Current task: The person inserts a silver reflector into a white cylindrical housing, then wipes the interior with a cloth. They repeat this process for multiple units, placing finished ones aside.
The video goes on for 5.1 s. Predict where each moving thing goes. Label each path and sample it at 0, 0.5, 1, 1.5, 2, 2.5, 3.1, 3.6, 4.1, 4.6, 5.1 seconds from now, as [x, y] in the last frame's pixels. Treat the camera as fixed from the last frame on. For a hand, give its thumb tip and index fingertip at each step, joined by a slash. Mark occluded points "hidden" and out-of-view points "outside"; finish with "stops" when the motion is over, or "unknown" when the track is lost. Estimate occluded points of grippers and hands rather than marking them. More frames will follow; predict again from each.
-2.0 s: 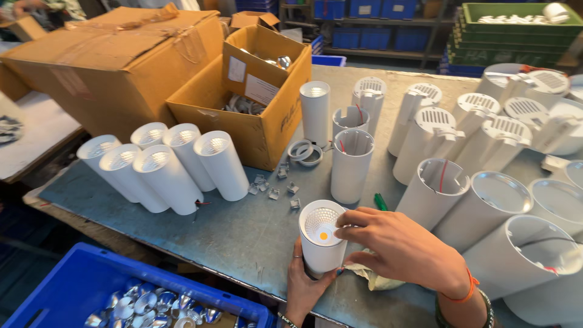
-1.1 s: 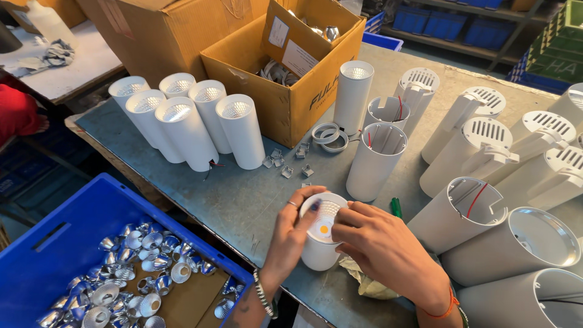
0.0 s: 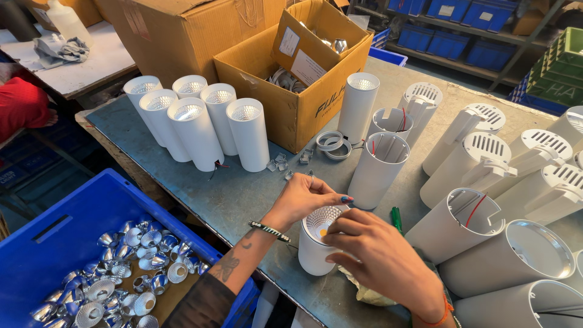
white cylindrical lamp housing with reflector: [321, 241] [321, 242] [317, 239] [318, 241] [317, 238] [313, 242] [317, 241] [309, 238] [304, 241] [305, 236] [306, 231]
left hand: [343, 199]/[336, 203] [343, 197]/[333, 206] [325, 194]/[333, 199] [325, 197]/[332, 202] [312, 189]/[313, 195] [332, 193]/[331, 204] [327, 194]/[332, 202] [307, 189]/[306, 197] [315, 200]/[315, 200] [304, 194]/[314, 197] [301, 188]/[306, 191]
right hand: [331, 264]/[327, 246] [327, 256]/[326, 247] [327, 255]/[333, 242] [336, 259]/[337, 241] [341, 250]/[342, 229] [324, 264]/[323, 242] [339, 251]/[340, 236] [323, 248]/[331, 230] [312, 261]/[312, 244] [321, 252]/[330, 235] [326, 241]/[324, 230]

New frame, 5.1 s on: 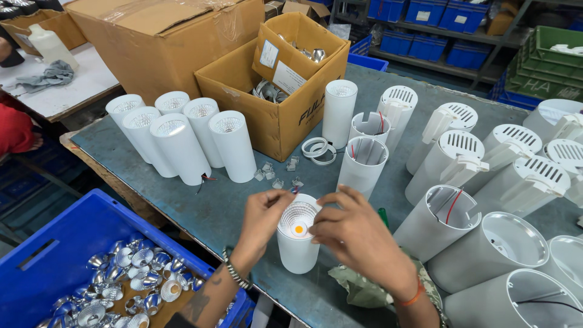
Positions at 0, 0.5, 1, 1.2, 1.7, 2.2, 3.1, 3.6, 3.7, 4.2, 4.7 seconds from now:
left hand: [292, 195]/[297, 198] [307, 197]/[307, 200] [305, 192]/[306, 199] [306, 198]/[310, 201] [306, 200]/[304, 202] [304, 194]/[304, 203] [302, 200]/[305, 206] [296, 201]/[302, 205] [303, 198]/[306, 203] [310, 197]/[315, 201] [290, 198]/[282, 200]
right hand: [316, 245]/[314, 234] [305, 252]/[293, 240] [307, 254]/[308, 243] [310, 251]/[315, 241] [302, 265]/[302, 245] [308, 262]/[311, 246] [307, 252]/[314, 235] [312, 251]/[314, 236] [302, 265]/[309, 245] [299, 253]/[311, 240] [319, 240]/[314, 231]

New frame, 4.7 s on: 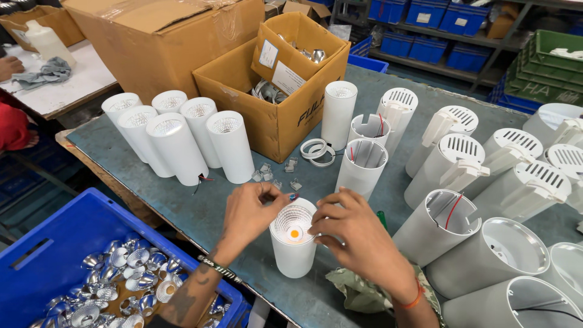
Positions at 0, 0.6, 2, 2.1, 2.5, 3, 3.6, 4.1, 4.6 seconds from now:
left hand: [289, 200]/[281, 201] [294, 196]/[289, 198] [306, 194]/[305, 196] [309, 197]/[313, 197] [305, 200]/[298, 200] [315, 204]/[317, 209] [309, 205]/[310, 205] [315, 201]/[313, 202] [310, 199]/[313, 203]
right hand: [318, 244]/[313, 234] [316, 253]/[306, 245] [316, 252]/[318, 234] [311, 256]/[315, 241] [300, 257]/[308, 247] [312, 261]/[302, 253] [299, 259]/[304, 251] [303, 255]/[308, 248] [310, 258]/[309, 252]

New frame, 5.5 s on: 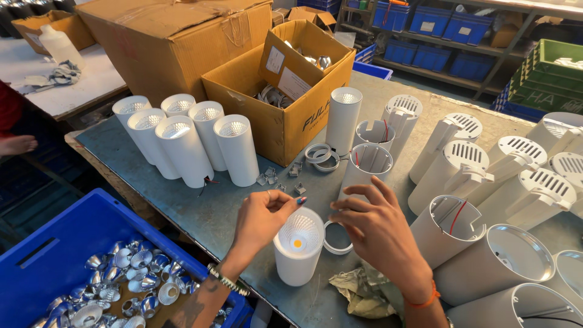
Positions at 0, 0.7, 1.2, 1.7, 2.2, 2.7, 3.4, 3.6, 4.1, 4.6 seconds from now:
white cylindrical lamp housing with reflector: [298, 248] [291, 249] [299, 249] [303, 247] [302, 247] [303, 246] [304, 245] [304, 245] [302, 243] [308, 242]
left hand: [299, 201]/[298, 203] [309, 211]/[310, 214] [316, 211]/[319, 213] [304, 201]/[302, 202] [322, 211]/[323, 215] [321, 206]/[324, 209] [316, 200]/[320, 203] [319, 199]/[317, 206] [314, 202]/[315, 204] [323, 196]/[328, 204]
right hand: [348, 226]/[332, 218] [289, 267]/[301, 259] [301, 268]/[313, 253] [324, 252]/[322, 239] [317, 264]/[308, 257] [308, 263]/[321, 250] [321, 254]/[323, 242] [318, 258]/[314, 242] [316, 256]/[317, 247] [320, 257]/[327, 241]

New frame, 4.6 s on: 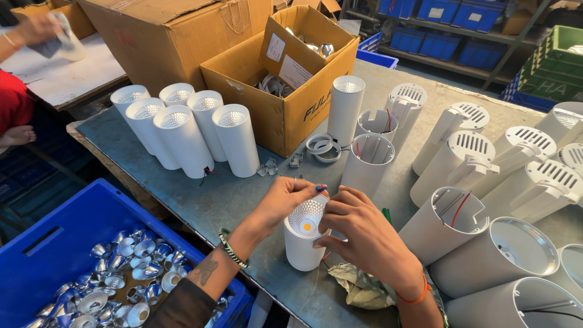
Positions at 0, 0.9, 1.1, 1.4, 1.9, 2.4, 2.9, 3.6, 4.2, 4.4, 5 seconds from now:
white cylindrical lamp housing with reflector: [306, 233] [296, 224] [295, 227] [297, 226] [300, 229] [297, 232] [299, 228] [298, 233] [304, 223] [278, 210] [208, 150]
left hand: [321, 188]/[327, 196] [290, 183]/[296, 185] [313, 190]/[317, 193] [320, 192]/[321, 192] [289, 185]/[293, 186] [317, 195]/[318, 198] [297, 188]/[301, 186] [317, 192]/[318, 196] [316, 255]/[287, 211] [288, 234]/[258, 200] [232, 167]/[180, 161]
right hand: [318, 248]/[325, 233] [317, 231]/[318, 218] [298, 245]/[312, 229] [299, 242]/[304, 230] [322, 233]/[326, 215] [296, 249]/[311, 238] [316, 235]/[317, 223] [303, 247]/[301, 234] [347, 216]/[348, 195] [346, 214]/[346, 194] [340, 226]/[337, 203]

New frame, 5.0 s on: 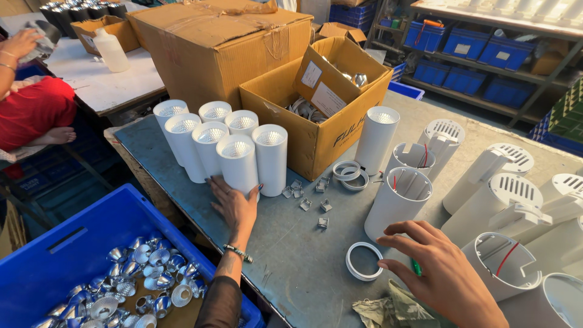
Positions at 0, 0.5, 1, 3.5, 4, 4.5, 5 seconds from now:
white cylindrical housing with red wire: [397, 202] [397, 202] [410, 199] [349, 277] stops
silver reflector cup: hidden hidden hidden hidden hidden outside [306, 320]
left hand: [260, 186]/[212, 177] [262, 206]/[226, 190] [428, 214]/[376, 157] outside outside outside outside/[284, 317]
right hand: [380, 264]/[378, 239] [404, 274]/[401, 247] [486, 286]/[493, 273] unknown

